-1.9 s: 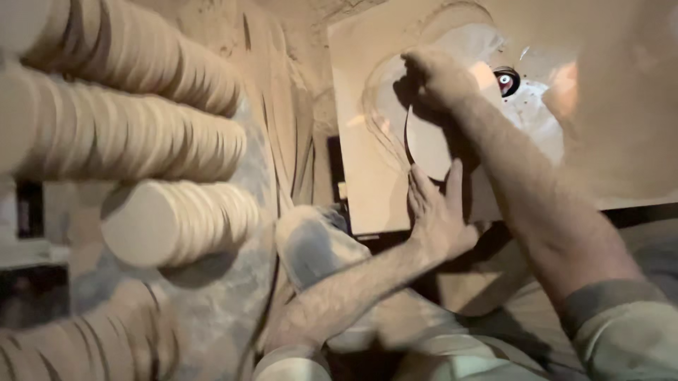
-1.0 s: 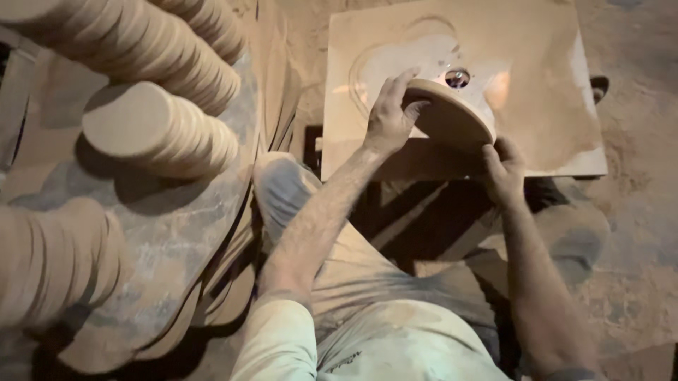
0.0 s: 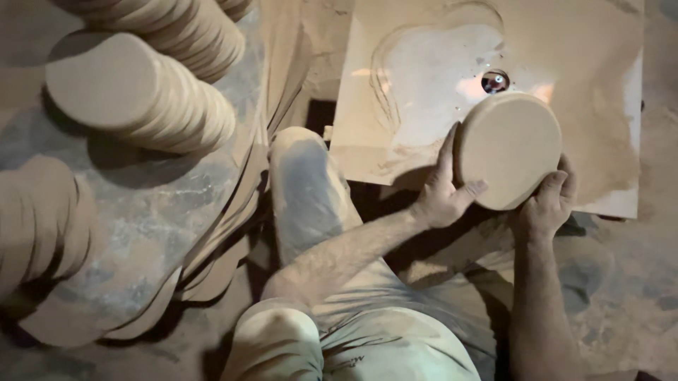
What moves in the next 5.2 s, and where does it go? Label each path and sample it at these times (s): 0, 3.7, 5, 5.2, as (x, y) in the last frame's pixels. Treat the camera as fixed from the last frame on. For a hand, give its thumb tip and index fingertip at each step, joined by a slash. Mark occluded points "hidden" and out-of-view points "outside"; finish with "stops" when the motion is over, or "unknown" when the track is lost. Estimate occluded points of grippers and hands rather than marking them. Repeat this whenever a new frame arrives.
oval wooden board: (510, 150) (71, 57) stops
oval wooden board: hidden (167, 172) (440, 137) (439, 138)
left hand: (482, 180)/(455, 125) (62, 113)/(34, 101) (436, 70)/(436, 81) (430, 69)/(432, 81)
right hand: (561, 172)/(553, 152) (477, 223)/(480, 199) (461, 173)/(480, 135) (450, 186)/(478, 135)

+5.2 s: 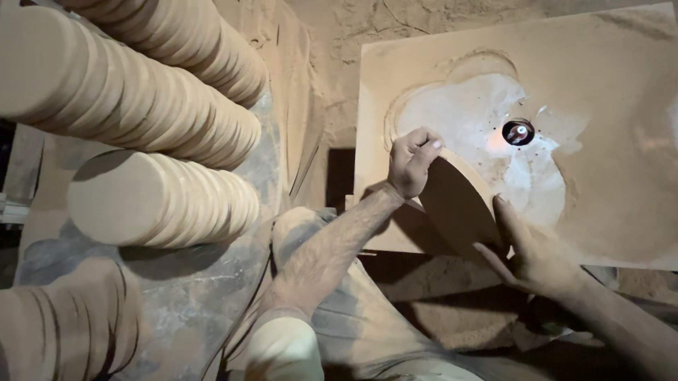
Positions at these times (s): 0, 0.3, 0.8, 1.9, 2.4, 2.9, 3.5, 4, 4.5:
oval wooden board: (460, 204) (461, 204) (466, 199) (512, 199) (508, 201) (511, 202) (501, 194) (488, 181) (489, 177)
left hand: (436, 143)/(440, 152) (435, 140)/(438, 150) (442, 138)/(440, 136) (456, 243)/(495, 185) (455, 243)/(496, 181) (455, 242)/(498, 180) (467, 242)/(492, 172) (482, 232)/(474, 160) (482, 227)/(471, 157)
right hand: (482, 250)/(499, 197) (476, 248)/(506, 202) (489, 236)/(513, 198) (494, 268)/(531, 211) (490, 271)/(531, 213) (494, 270)/(531, 210) (504, 262)/(525, 199) (540, 249)/(515, 210) (538, 237)/(514, 199)

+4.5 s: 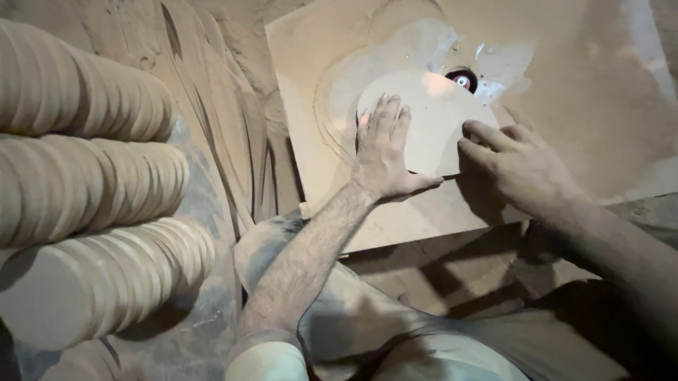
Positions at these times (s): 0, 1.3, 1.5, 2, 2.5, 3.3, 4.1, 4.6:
oval wooden board: (429, 124) (435, 128) (433, 127) (424, 123) (452, 128) (424, 125) (420, 120) (418, 111)
left hand: (437, 180)/(403, 109) (427, 183)/(420, 127) (428, 181)/(417, 127) (430, 174)/(406, 126) (457, 182)/(436, 129) (418, 179)/(414, 124) (430, 169)/(407, 120) (435, 159)/(408, 113)
right hand: (498, 172)/(463, 139) (509, 166)/(475, 129) (506, 164)/(470, 125) (496, 149)/(456, 116) (506, 170)/(488, 140) (479, 158)/(452, 129) (473, 147)/(440, 118) (462, 148)/(436, 118)

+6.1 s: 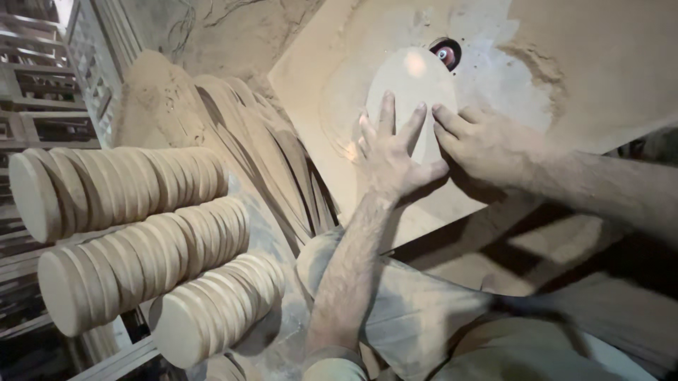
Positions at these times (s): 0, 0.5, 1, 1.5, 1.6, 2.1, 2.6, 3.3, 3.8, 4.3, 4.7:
oval wooden board: (412, 109) (404, 88) (425, 114) (421, 124) (422, 120) (406, 100) (400, 103) (410, 115) (399, 128) stops
left hand: (441, 170)/(423, 107) (428, 123)/(418, 80) (458, 151)/(437, 98) (440, 169)/(429, 113) (438, 159)/(424, 108) (430, 124)/(402, 88) (428, 110)/(399, 81) (445, 127)/(418, 96) (417, 179)/(411, 112) (421, 175)/(394, 105) (426, 168)/(390, 102)
right hand: (463, 158)/(438, 121) (460, 152)/(437, 123) (486, 174)/(457, 139) (483, 179)/(464, 148) (486, 174)/(465, 141) (466, 154)/(446, 118) (458, 144)/(441, 109) (486, 150)/(457, 121) (479, 138)/(447, 114) (471, 151)/(437, 128) (468, 145)/(429, 126)

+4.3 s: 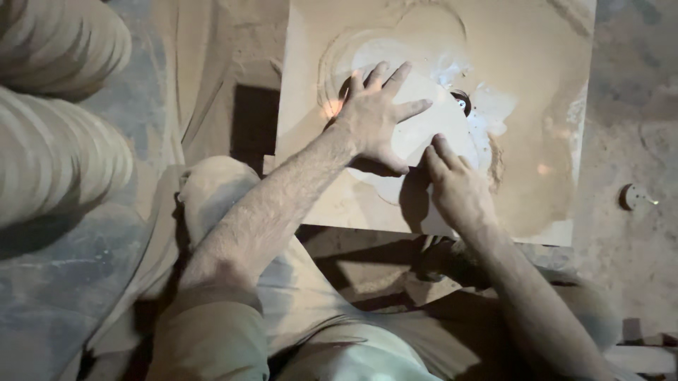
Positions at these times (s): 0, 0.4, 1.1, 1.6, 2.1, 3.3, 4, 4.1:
oval wooden board: (408, 119) (408, 118) (407, 112) (401, 124) (398, 130) (401, 109) (408, 101) (410, 96)
left hand: (398, 171)/(426, 105) (405, 169)/(422, 100) (413, 146)/(415, 88) (401, 161)/(410, 102) (395, 180)/(409, 117) (407, 152)/(400, 103) (370, 152)/(378, 128) (377, 152)/(375, 135)
right hand: (440, 182)/(431, 148) (441, 176)/(428, 142) (433, 170)/(422, 134) (428, 181)/(418, 150) (431, 172)/(422, 137) (419, 90)/(421, 80) (423, 71)/(425, 66) (421, 60)/(415, 63)

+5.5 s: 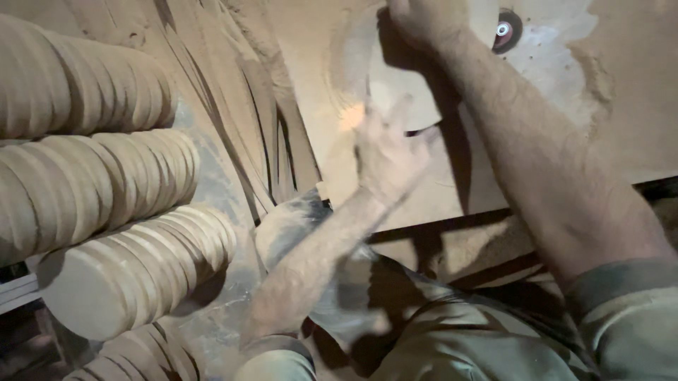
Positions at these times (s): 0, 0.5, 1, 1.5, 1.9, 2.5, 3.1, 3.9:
oval wooden board: (432, 58) (436, 58) (436, 69) (444, 51) (461, 43) (459, 39) (464, 45) (442, 101)
left hand: (434, 135)/(405, 97) (448, 165)/(436, 124) (416, 140)/(404, 110) (407, 102)/(429, 15) outside outside (413, 37)/outside (464, 212)/(430, 159)

